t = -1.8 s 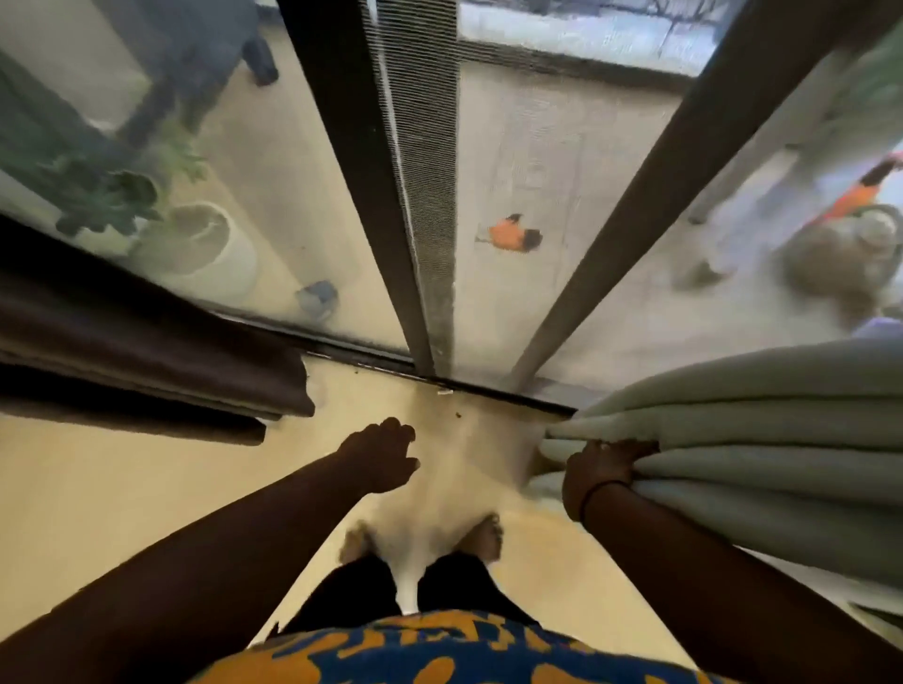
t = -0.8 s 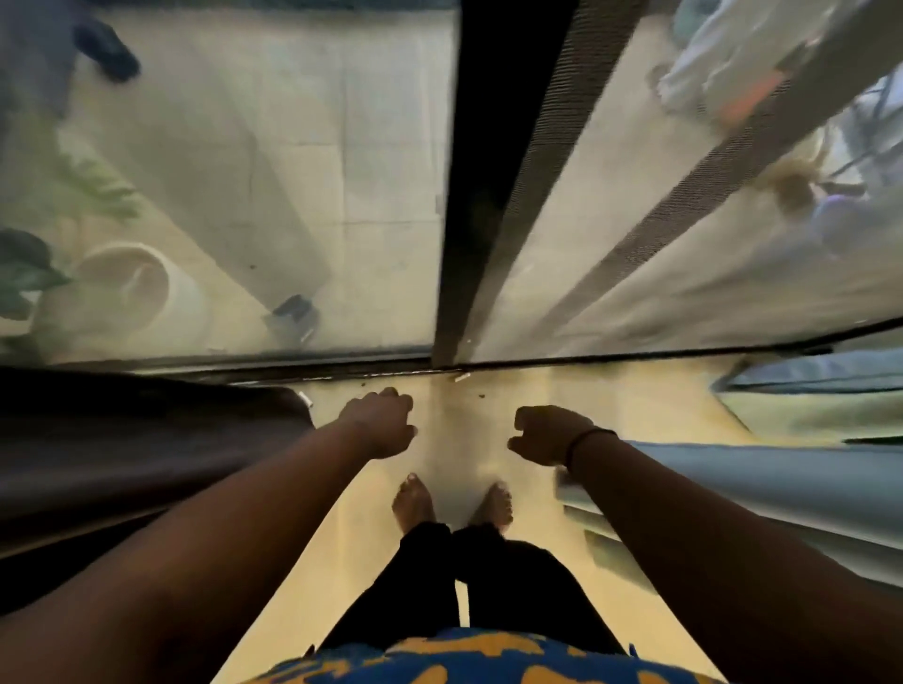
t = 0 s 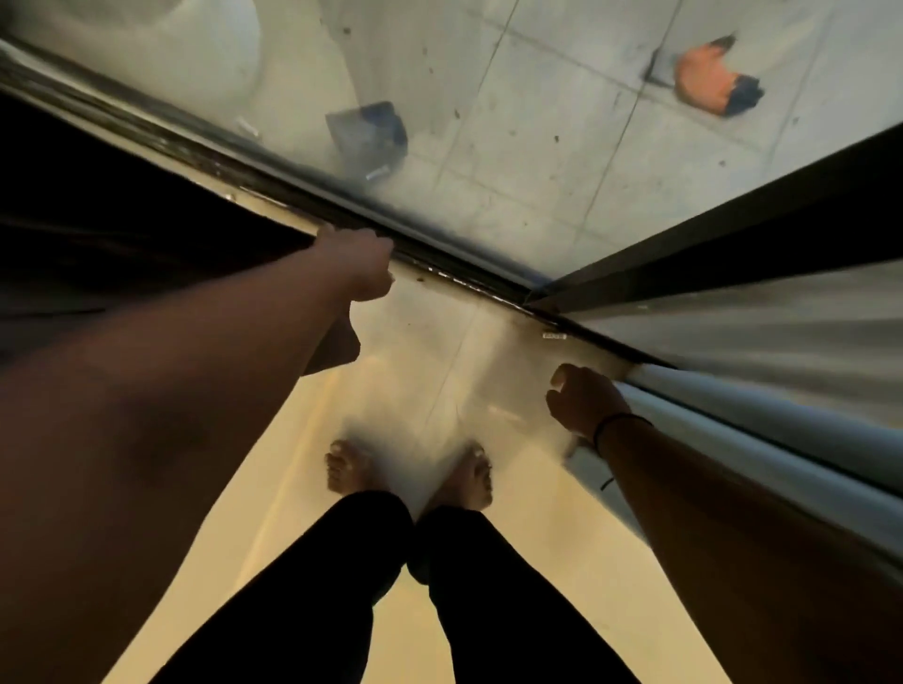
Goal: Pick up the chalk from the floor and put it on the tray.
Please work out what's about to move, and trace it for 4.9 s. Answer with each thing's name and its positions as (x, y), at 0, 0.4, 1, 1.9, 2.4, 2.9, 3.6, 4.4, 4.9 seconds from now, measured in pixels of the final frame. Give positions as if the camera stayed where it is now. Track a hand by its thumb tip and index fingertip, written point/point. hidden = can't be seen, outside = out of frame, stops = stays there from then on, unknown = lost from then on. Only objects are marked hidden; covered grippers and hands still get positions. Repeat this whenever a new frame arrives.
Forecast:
white chalk piece: (555, 336) (555, 336) (535, 343) (483, 605) hidden hidden hidden hidden outside
white chalk piece: hidden (338, 260) (338, 252) (380, 591) hidden hidden hidden outside outside
left hand: (392, 273)/(383, 249) (334, 273)/(322, 264) (351, 253)/(323, 252) (405, 665)/(403, 612) unknown
right hand: (550, 391)/(553, 379) (544, 350)/(545, 331) (536, 336)/(539, 337) (482, 675)/(472, 589) unknown

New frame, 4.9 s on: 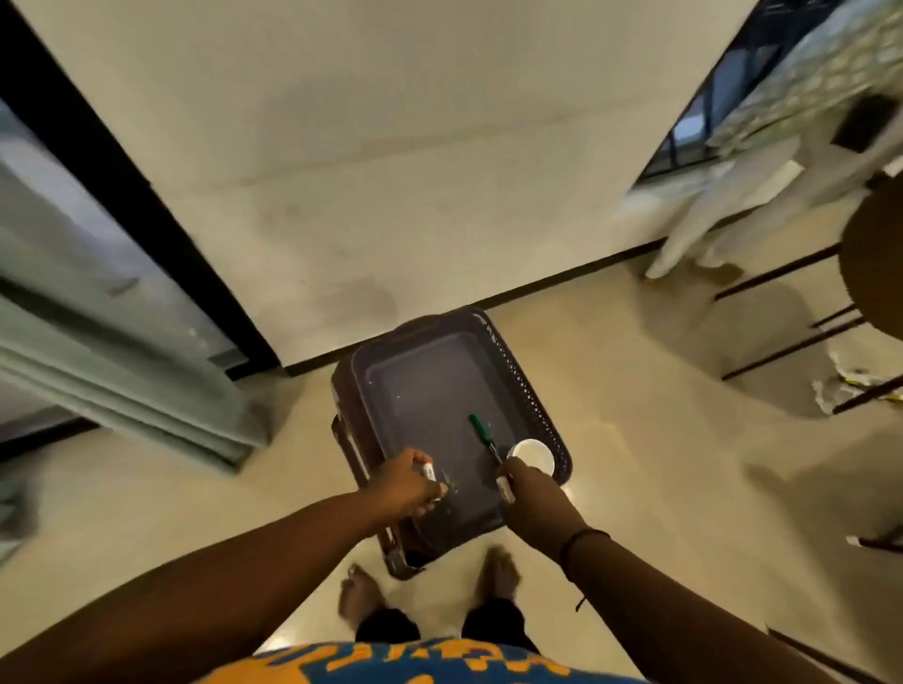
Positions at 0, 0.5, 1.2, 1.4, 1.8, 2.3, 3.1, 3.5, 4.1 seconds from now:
white chalk piece: (429, 472) (466, 481) (473, 501) (473, 501) hidden hidden hidden hidden hidden
left hand: (444, 488)/(434, 466) (496, 486)/(472, 467) (402, 575)/(375, 565) (313, 633)/(288, 621) outside outside unknown
right hand: (504, 500)/(498, 475) (505, 478)/(497, 464) (451, 479)/(436, 465) (379, 520)/(362, 502) outside outside unknown

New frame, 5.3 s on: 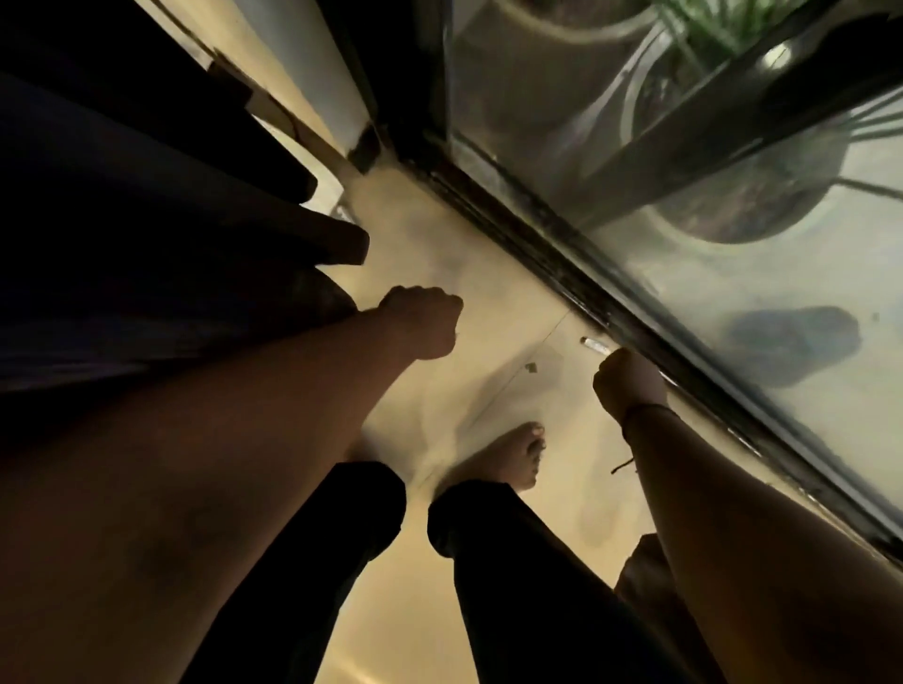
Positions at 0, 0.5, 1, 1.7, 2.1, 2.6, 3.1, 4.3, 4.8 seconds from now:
white chalk piece: (595, 346) (590, 342) (451, 269) (503, 449) outside hidden hidden hidden outside
white chalk piece: (346, 214) (346, 214) (345, 207) (377, 413) hidden hidden hidden hidden outside
right hand: (610, 383)/(602, 385) (597, 346)/(601, 351) (451, 273)/(454, 275) (511, 481)/(492, 411) outside unknown

